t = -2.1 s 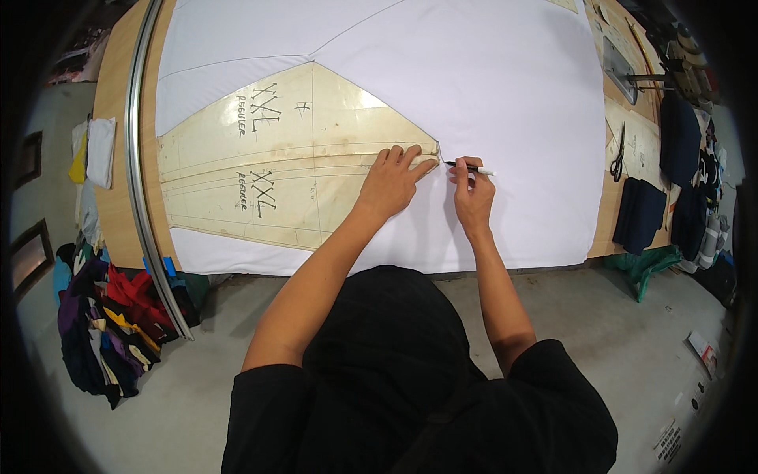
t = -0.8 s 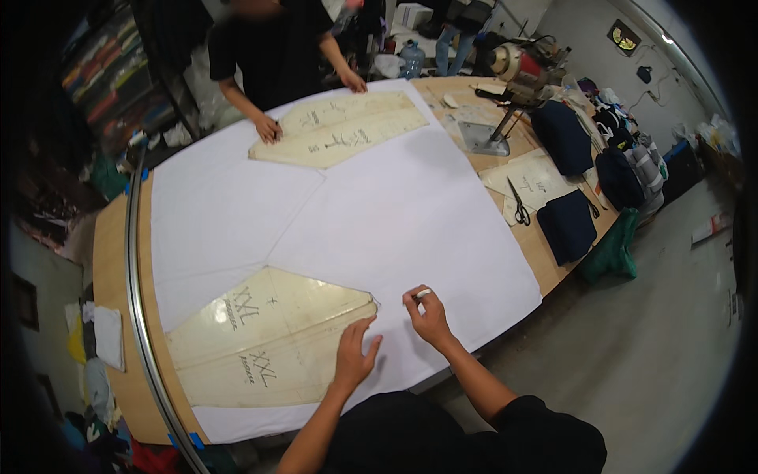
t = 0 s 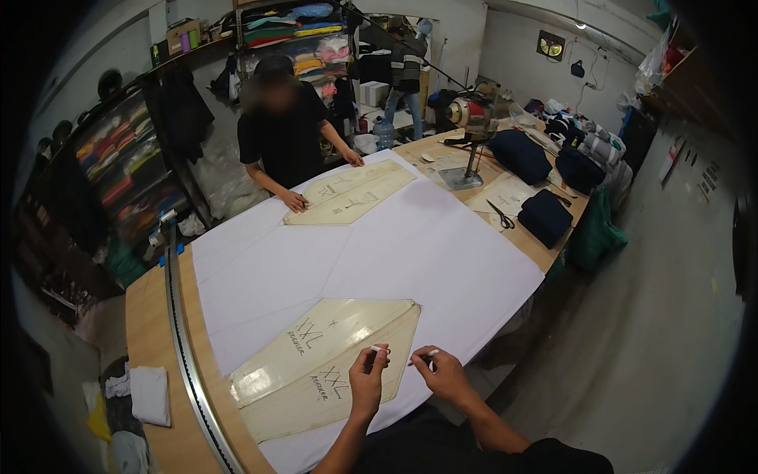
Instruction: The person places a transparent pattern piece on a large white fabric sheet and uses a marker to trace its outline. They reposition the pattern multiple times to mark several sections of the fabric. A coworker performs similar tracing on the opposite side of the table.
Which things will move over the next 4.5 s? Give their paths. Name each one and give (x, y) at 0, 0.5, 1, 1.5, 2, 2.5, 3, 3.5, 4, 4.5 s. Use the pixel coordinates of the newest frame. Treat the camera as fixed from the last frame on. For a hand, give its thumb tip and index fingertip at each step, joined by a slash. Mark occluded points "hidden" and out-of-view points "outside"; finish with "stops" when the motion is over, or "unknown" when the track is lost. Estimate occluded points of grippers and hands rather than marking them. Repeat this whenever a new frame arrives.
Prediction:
black marker pen: (424, 357) (415, 377) (423, 384) (418, 390) (443, 402) (431, 408) (432, 386) (421, 392) stops
white marker cap: (377, 348) (369, 373) (364, 377) (375, 386) (353, 374) (361, 393) (368, 393) stops
left hand: (384, 351)/(385, 346) (360, 372)/(367, 366) (352, 376)/(361, 370) (364, 385)/(373, 381) (339, 373)/(356, 365) (339, 387)/(365, 382) (344, 388)/(368, 385) (344, 390)/(365, 388) (352, 390)/(364, 388) (355, 390)/(367, 387)
right hand: (414, 359)/(414, 358) (409, 375)/(402, 373) (415, 382)/(406, 380) (404, 389)/(399, 386) (429, 403)/(422, 394) (426, 408)/(416, 400) (443, 377)/(420, 383) (427, 385)/(410, 386) (421, 386)/(409, 384) (421, 392)/(425, 383)

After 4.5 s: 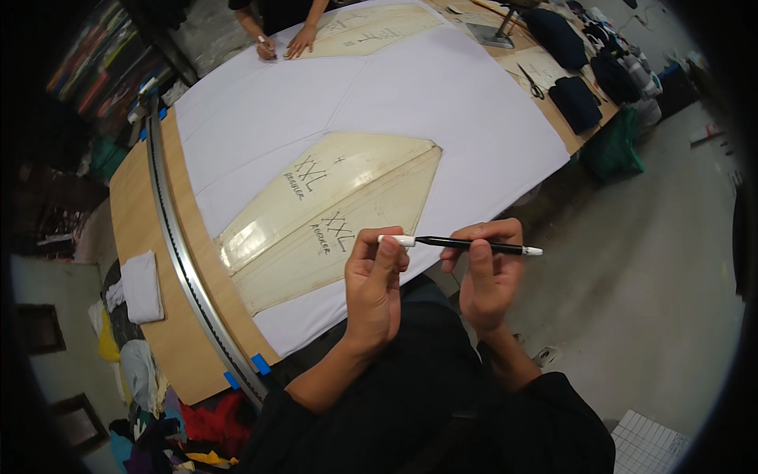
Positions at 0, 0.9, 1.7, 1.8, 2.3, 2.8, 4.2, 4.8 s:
black marker pen: (478, 245) (475, 254) (476, 263) (477, 265) (482, 282) (486, 265) (593, 169) (599, 160)
white marker cap: (400, 241) (394, 238) (399, 257) (401, 258) (412, 262) (421, 246) (572, 162) (581, 152)
left hand: (382, 237)/(395, 233) (379, 238)/(392, 225) (389, 261)/(394, 239) (394, 264)/(397, 243) (404, 270)/(409, 239) (384, 243)/(395, 203) (552, 164)/(543, 152) (565, 153)/(559, 143)
right hand: (474, 245)/(476, 233) (456, 262)/(466, 242) (452, 273)/(459, 254) (452, 275)/(460, 256) (450, 286)/(462, 273) (459, 272)/(467, 259) (614, 175)/(614, 163) (618, 171)/(618, 159)

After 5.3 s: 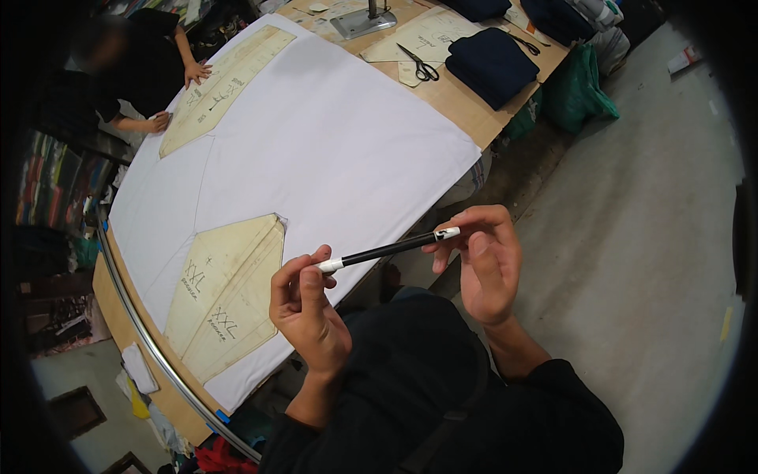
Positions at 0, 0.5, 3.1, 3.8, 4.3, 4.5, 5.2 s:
black marker pen: (393, 248) (342, 225) (445, 151) (401, 192) (356, 220) (392, 209) (445, 132)
white marker cap: (329, 265) (300, 245) (418, 158) (369, 200) (326, 231) hidden hidden
left hand: (304, 270)/(303, 255) (281, 246)/(285, 233) (405, 155)/(406, 154) (356, 201)/(358, 195) (312, 233)/(310, 228) (365, 207)/(361, 203) (442, 137)/(439, 132)
right hand: (477, 236)/(455, 219) (492, 205)/(440, 187) unknown

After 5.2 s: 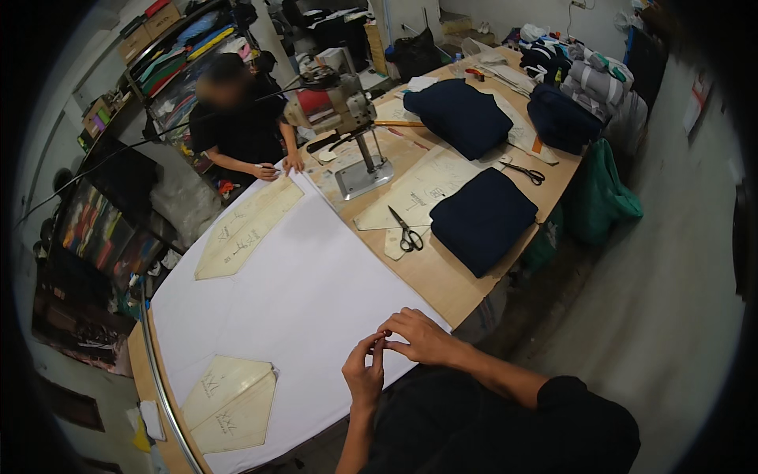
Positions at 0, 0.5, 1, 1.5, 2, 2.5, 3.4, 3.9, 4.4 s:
black marker pen: (386, 334) (433, 310) (439, 246) (453, 237) (446, 275) (424, 265) (438, 254) (466, 288) (471, 339)
white marker cap: hidden hidden (460, 232) (475, 238) (463, 286) (437, 271) (450, 262) (476, 306) (477, 353)
left hand: (382, 340)/(380, 335) (425, 315)/(424, 310) (376, 323)/(369, 309) (398, 322)/(393, 312) (422, 429)/(421, 430) (437, 431)/(437, 429) (318, 452)/(316, 448) (269, 454)/(255, 452) (353, 473)/outside
right hand: (388, 345)/(382, 333) (431, 311)/(425, 305) (459, 234)/(459, 231) (478, 232)/(476, 238) (463, 281)/(465, 293) (438, 270)/(439, 279) (451, 261)/(450, 265) (476, 313)/(477, 309) (475, 353)/(474, 359)

